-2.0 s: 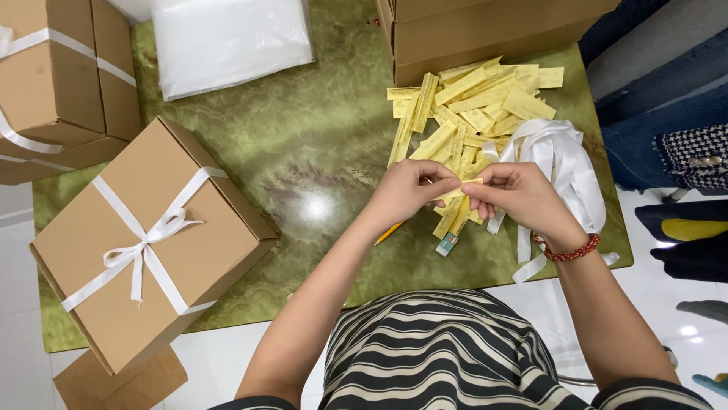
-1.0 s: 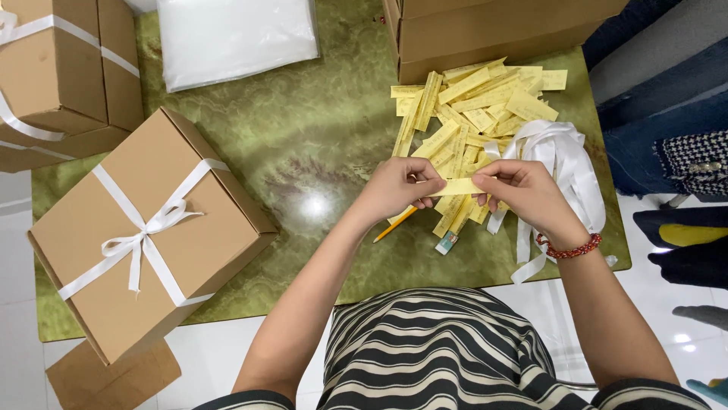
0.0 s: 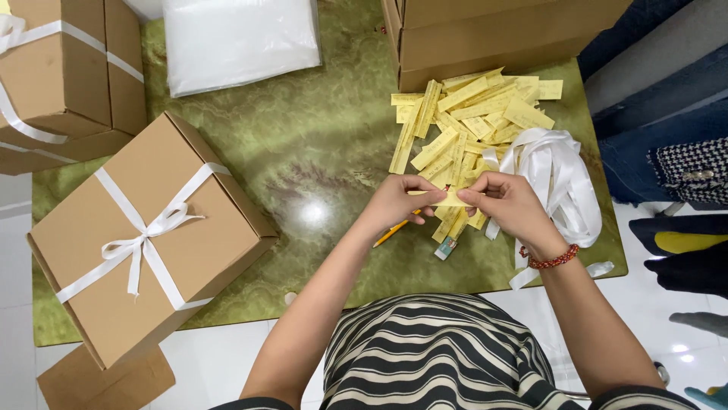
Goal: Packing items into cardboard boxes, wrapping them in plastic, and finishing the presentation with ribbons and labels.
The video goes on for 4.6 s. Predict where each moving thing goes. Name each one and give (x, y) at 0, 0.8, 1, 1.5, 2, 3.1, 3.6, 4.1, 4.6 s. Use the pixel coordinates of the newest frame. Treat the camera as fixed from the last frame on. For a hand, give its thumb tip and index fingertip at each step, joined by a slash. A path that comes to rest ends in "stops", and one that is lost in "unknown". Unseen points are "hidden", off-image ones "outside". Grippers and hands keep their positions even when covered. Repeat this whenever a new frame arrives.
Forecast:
yellow paper label strip: (453, 198) (473, 175) (481, 141) (476, 119) (451, 97) stops
long white ribbon: (146, 237) (146, 237) (146, 237) (146, 237) (146, 237) (154, 223) (128, 230) (128, 230) (137, 231)
left hand: (441, 197)/(441, 197) (447, 169)/(450, 169) (438, 166)/(432, 151) (307, 190)/(314, 182) (186, 261)/(184, 251) (116, 248)/(114, 249) (2, 294)/(12, 294) (99, 255)/(61, 245) (125, 264)/(104, 255)
right hand: (460, 195)/(465, 198) (502, 173)/(506, 172) (514, 137)/(518, 136) (496, 119)/(499, 110) (315, 145)/(316, 142) (219, 191)/(226, 188) (244, 153)/(241, 160) (180, 205)/(168, 182) (146, 243)/(158, 236)

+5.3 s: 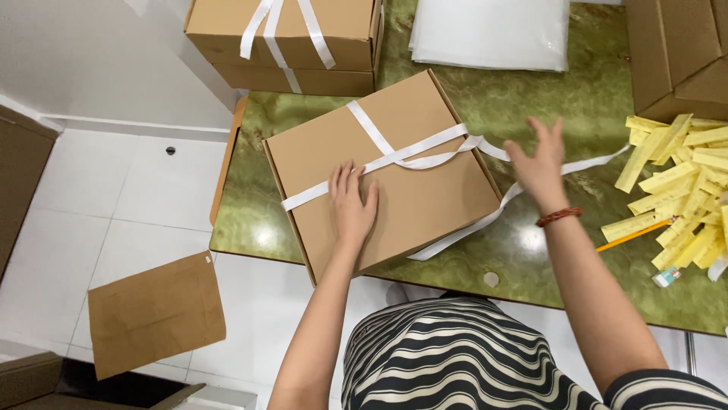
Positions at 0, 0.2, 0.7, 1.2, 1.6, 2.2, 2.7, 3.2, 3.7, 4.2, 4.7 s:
flat brown cardboard box: (381, 177) (381, 177) (381, 177) (381, 177) (383, 181) (413, 161) (433, 173) (453, 197) (484, 187) (469, 129) (441, 136)
long white ribbon: (398, 158) (391, 160) (402, 150) (340, 193) (376, 191) (376, 191) (385, 189) (376, 207) (286, 219) (297, 229) (354, 225)
left hand: (373, 186)/(362, 169) (384, 153)/(370, 138) (399, 115)/(401, 118) (254, 96)/(252, 90) (299, 192)/(285, 197) (337, 189)/(313, 206) (394, 167)/(379, 158) (381, 144)/(377, 139) (243, 173)/(216, 159) (294, 190)/(264, 178) (357, 227)/(332, 205)
right hand: (501, 146)/(526, 119) (442, 163)/(458, 136) (441, 172)/(450, 150) (443, 172)/(456, 145) (468, 177)/(494, 164) (452, 184)/(475, 191) (491, 174)/(498, 166) (525, 182)/(513, 184) (573, 172)/(553, 172) (498, 156)/(502, 166) (471, 206)/(486, 223)

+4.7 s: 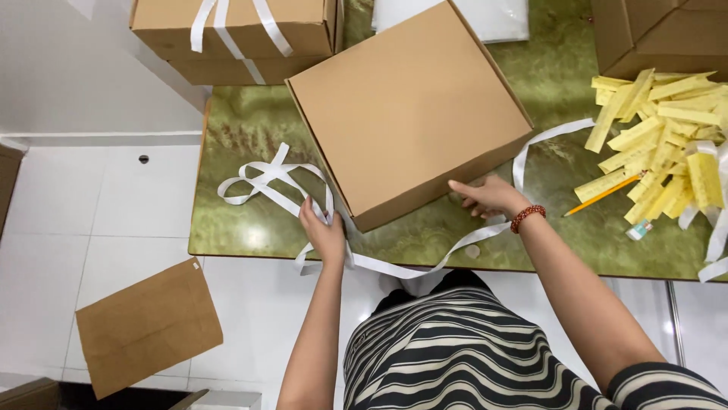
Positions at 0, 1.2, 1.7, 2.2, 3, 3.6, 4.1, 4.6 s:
flat brown cardboard box: (407, 114) (548, 390) stops
long white ribbon: (318, 211) outside hidden hidden hidden hidden hidden hidden
left hand: (337, 216)/(309, 197) outside/(320, 409) outside outside outside outside outside outside
right hand: (447, 183)/(464, 198) (435, 366)/(429, 355) outside outside outside outside outside outside

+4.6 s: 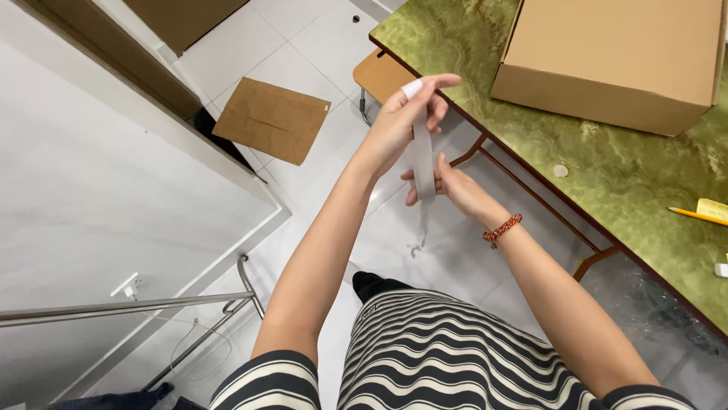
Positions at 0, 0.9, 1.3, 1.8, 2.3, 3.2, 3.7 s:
long white ribbon: (422, 148) (423, 146) (443, 168) (407, 170) (411, 181) (480, 174) (574, 181)
left hand: (432, 80)/(456, 76) (385, 137)/(458, 149) (462, 140)/(485, 160) (382, 100)/(410, 96) (359, 137)/(387, 130) (462, 215)/(473, 223) (512, 193)/(506, 196)
right hand: (442, 151)/(406, 179) (413, 122)/(394, 96) (439, 140)/(420, 136) (436, 190)/(412, 210) (433, 196)/(423, 204) (517, 124)/(501, 119) (635, 177)/(631, 182)

